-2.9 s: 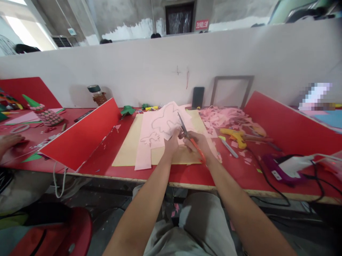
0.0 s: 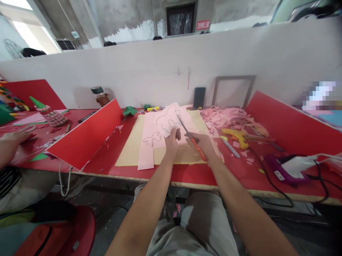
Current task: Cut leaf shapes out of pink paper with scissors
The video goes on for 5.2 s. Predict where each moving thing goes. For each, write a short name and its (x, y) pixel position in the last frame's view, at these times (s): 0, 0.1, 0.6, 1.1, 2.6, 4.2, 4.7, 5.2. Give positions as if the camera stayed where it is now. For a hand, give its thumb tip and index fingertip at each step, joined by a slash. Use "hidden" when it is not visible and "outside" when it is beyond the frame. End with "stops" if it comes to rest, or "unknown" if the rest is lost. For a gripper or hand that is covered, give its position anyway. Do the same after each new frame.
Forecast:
red and yellow handled scissors: (190, 136) (191, 135) (192, 135) (197, 133) (201, 131) hidden (201, 129) (202, 130)
small pink paper piece with drawn outline: (169, 119) (171, 118) (172, 119) (180, 119) (187, 122) (182, 120) (186, 121) (188, 122)
left hand: (175, 125)/(178, 131) (171, 123)/(172, 125) (174, 123)/(168, 123) (180, 125)/(178, 129) (189, 130)/(186, 131) (180, 125)/(176, 126) (189, 130)/(187, 131) (193, 133)/(190, 133)
right hand: (186, 139)/(184, 137) (188, 138)/(186, 135) (185, 139)/(186, 135) (189, 135)/(189, 133) (193, 134)/(196, 139) unknown

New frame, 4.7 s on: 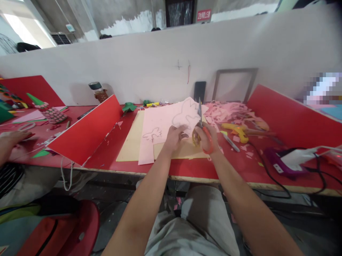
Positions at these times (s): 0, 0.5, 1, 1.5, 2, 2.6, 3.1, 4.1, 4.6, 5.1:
red and yellow handled scissors: (201, 124) (202, 125) (198, 126) (196, 127) (195, 128) (194, 128) (199, 125) (199, 128) (199, 129) (194, 129)
small pink paper piece with drawn outline: (185, 116) (188, 117) (180, 114) (178, 113) (176, 112) (175, 113) (185, 114) (187, 115) (186, 117) (176, 118)
left hand: (188, 125)/(186, 127) (192, 128)/(189, 128) (180, 122)/(176, 123) (175, 120)/(169, 123) (173, 118)/(168, 122) (171, 117)/(169, 123) (187, 123)/(183, 125) (187, 124)/(184, 123) (185, 124)/(183, 123) (173, 119)/(169, 123)
right hand: (194, 127)/(196, 131) (194, 127)/(198, 132) (192, 129)/(191, 128) (192, 131)/(190, 129) (191, 133)/(190, 131) (191, 134)/(189, 132) (194, 129)/(193, 129) unknown

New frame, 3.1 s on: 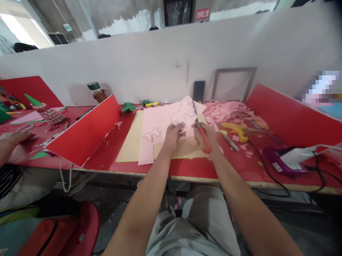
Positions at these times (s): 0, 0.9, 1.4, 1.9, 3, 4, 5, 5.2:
red and yellow handled scissors: (198, 125) (198, 128) (198, 129) (193, 129) (197, 124) (197, 126) (202, 135) (201, 145)
small pink paper piece with drawn outline: (184, 114) (187, 115) (185, 117) (175, 118) (180, 120) stops
left hand: (186, 123)/(183, 126) (186, 125)/(184, 123) (185, 124)/(182, 123) (172, 119)/(169, 123) (178, 123)/(174, 127) (176, 123)/(173, 128) (181, 129)/(176, 129) (181, 129)/(180, 132)

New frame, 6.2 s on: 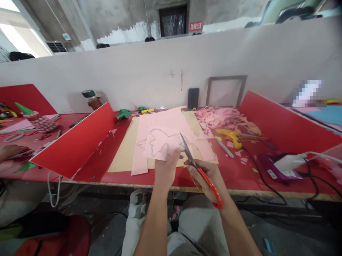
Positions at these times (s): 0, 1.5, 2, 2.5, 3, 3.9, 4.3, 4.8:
red and yellow handled scissors: (193, 163) (201, 165) (200, 167) (201, 177) (203, 179) (208, 183) (209, 185) (204, 172)
small pink paper piece with drawn outline: (165, 144) (175, 148) (180, 154) (184, 167) (188, 169) (190, 171) (191, 170) (190, 158)
left hand: (180, 149)/(180, 150) (171, 150)/(159, 135) (178, 153)/(169, 140) (183, 151)/(173, 164) (183, 153)/(170, 167) (188, 155)/(182, 164) (189, 153)/(185, 162) (186, 148)/(181, 155)
right hand: (188, 165)/(184, 166) (200, 175)/(192, 170) (192, 169)/(191, 174) (188, 179)/(195, 184) (187, 178)/(193, 181) (187, 181)/(191, 185) (188, 180)/(189, 184) (186, 166)/(186, 165)

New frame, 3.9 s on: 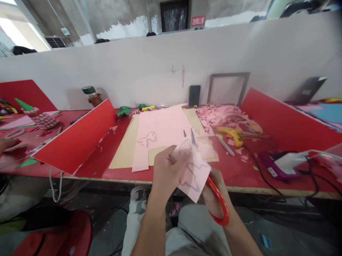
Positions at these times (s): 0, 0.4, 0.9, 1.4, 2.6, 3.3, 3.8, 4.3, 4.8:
red and yellow handled scissors: (209, 180) (210, 181) (205, 169) (200, 133) (186, 129) (185, 130) (183, 124) (184, 121) (183, 120)
small pink paper piece with drawn outline: (191, 168) (192, 167) (190, 155) (186, 123) (163, 112) (161, 115) (160, 112) (164, 112) (164, 112)
left hand: (189, 152)/(183, 161) (190, 150)/(186, 159) (187, 145)/(182, 153) (178, 128)/(177, 129) (169, 111)/(169, 118) (170, 115)/(173, 121) (171, 113)/(174, 117) (176, 114)/(178, 121) (176, 115)/(179, 122)
right hand: (188, 178)/(192, 182) (188, 177)/(190, 180) (187, 163)/(187, 162) (187, 129)/(191, 135) (186, 130)/(184, 131) (185, 132)/(184, 133) (175, 126)/(178, 126) (177, 123)/(177, 123) (177, 122)/(176, 122)

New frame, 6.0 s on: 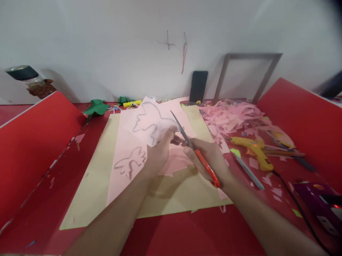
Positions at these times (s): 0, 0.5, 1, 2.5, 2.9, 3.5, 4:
small pink paper piece with drawn outline: (153, 122) (151, 123) (153, 122) (164, 122) stops
left hand: (176, 125)/(180, 131) (175, 127)/(178, 133) (172, 128)/(175, 140) (176, 135)/(169, 144) (178, 134)/(175, 142) (176, 134)/(173, 144) (177, 134)/(174, 145)
right hand: (181, 150)/(183, 150) (184, 149)/(184, 149) (185, 150)/(186, 150) (188, 155)/(182, 146) (186, 153)/(182, 146) (186, 155)/(186, 153) (185, 153)/(190, 156)

